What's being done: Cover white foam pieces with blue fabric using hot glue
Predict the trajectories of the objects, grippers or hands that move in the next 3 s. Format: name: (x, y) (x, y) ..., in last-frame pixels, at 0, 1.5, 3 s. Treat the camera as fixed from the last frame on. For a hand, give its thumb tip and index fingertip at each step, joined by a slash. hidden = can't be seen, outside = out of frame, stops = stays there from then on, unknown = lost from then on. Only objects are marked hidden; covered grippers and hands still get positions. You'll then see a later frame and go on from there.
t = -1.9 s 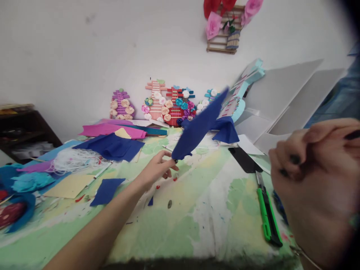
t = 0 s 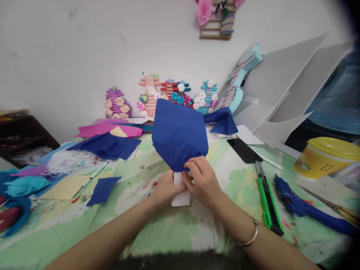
blue fabric-covered white foam piece: (180, 140) (180, 137) (166, 106)
left hand: (191, 184)/(185, 176) (192, 186)/(187, 175) (166, 155)/(167, 151)
right hand: (189, 171)/(183, 169) (190, 170)/(190, 176) (239, 124)/(225, 122)

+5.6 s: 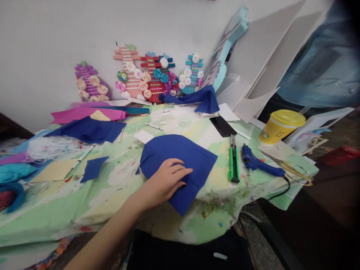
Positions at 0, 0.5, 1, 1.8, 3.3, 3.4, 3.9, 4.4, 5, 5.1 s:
gold-handled scissors: (289, 167) (289, 167) (289, 167) (289, 167) hidden (237, 214) (199, 213) (198, 211) stops
left hand: (184, 180)/(194, 172) (182, 177)/(188, 179) (176, 184)/(176, 189) (168, 183)/(171, 170) (158, 161)/(149, 157) (161, 163)/(153, 156) (170, 163)/(175, 149) (176, 170)/(182, 150) (175, 167)/(181, 152) (175, 166)/(181, 152)

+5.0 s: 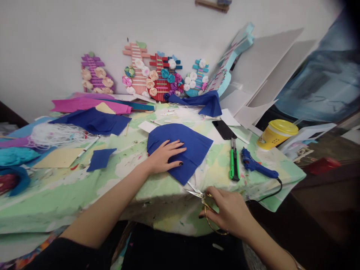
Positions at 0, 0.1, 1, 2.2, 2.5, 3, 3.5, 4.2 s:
blue fabric-covered white foam piece: (180, 149) (180, 149) (180, 149) (175, 151) (171, 154) (170, 155) (173, 155) (176, 157)
gold-handled scissors: (206, 202) (204, 201) (198, 201) (196, 222) (221, 205) (232, 200) (224, 206) (227, 207)
left hand: (182, 163)/(187, 149) (182, 162)/(187, 150) (180, 156)/(186, 148) (179, 176)/(174, 177) (157, 175)/(154, 179) (194, 179)/(195, 172) (186, 176)/(188, 173) (209, 180)/(201, 175)
right hand: (203, 211)/(208, 197) (200, 211)/(206, 197) (193, 211)/(199, 197) (187, 227)/(192, 209) (208, 193)/(207, 192) (225, 183)/(215, 191) (216, 185)/(205, 198) (219, 185)/(205, 194)

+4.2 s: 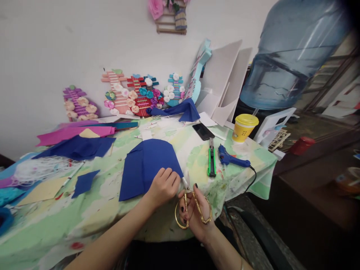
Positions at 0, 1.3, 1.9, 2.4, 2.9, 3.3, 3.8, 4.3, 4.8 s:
blue fabric-covered white foam piece: (151, 167) (151, 168) (149, 169) (149, 170) (148, 170) (148, 172) stops
gold-handled scissors: (190, 201) (186, 207) (185, 207) (184, 208) (182, 208) (183, 207) (182, 207) stops
left hand: (183, 181)/(178, 179) (181, 189)/(182, 183) (179, 193)/(181, 187) (174, 197)/(178, 192) (172, 201)/(177, 194) (172, 205)/(176, 197) (167, 211)/(174, 202) (165, 213)/(173, 203) (162, 214)/(170, 205)
right hand: (193, 184)/(181, 195) (193, 191)/(179, 202) (192, 190)/(180, 210) (189, 190)/(180, 213) (187, 189)/(180, 213) (190, 187)/(181, 209) (188, 188)/(180, 209) (189, 186)/(179, 208) (189, 187)/(176, 212)

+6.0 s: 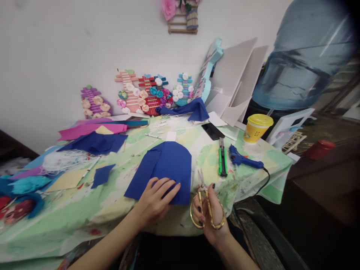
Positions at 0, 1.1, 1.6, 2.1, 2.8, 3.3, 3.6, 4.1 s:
blue fabric-covered white foam piece: (163, 170) (173, 152) (171, 152) (171, 152) (156, 130) (166, 173) (167, 174) (168, 174)
gold-handled scissors: (205, 200) (206, 194) (184, 202) (185, 203) (208, 204) (221, 211) (215, 221) (207, 241)
left hand: (173, 200)/(180, 186) (161, 164)/(164, 166) (150, 176)/(149, 176) (155, 160)/(149, 160) (153, 117)/(157, 106) (204, 204)/(211, 189) (185, 204)/(189, 212) (186, 193)/(189, 196)
right hand: (210, 184)/(195, 191) (198, 196)/(198, 192) (181, 204)/(183, 197) (181, 207)/(183, 200) (206, 199)/(199, 193) (221, 206)/(212, 200) (216, 214)/(208, 210) (210, 223)/(195, 231)

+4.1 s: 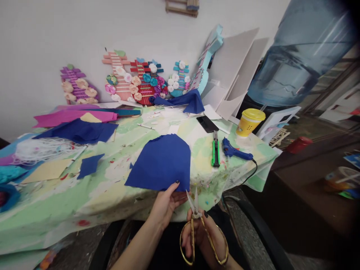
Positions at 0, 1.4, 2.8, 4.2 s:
gold-handled scissors: (199, 225) (196, 218) (193, 213) (191, 222)
left hand: (180, 182)/(183, 185) (183, 184)/(181, 185) (188, 186)/(189, 189) (190, 187)/(190, 194)
right hand: (203, 209)/(188, 217) (202, 204)/(189, 210) (203, 201)/(187, 205) (203, 208)/(187, 214)

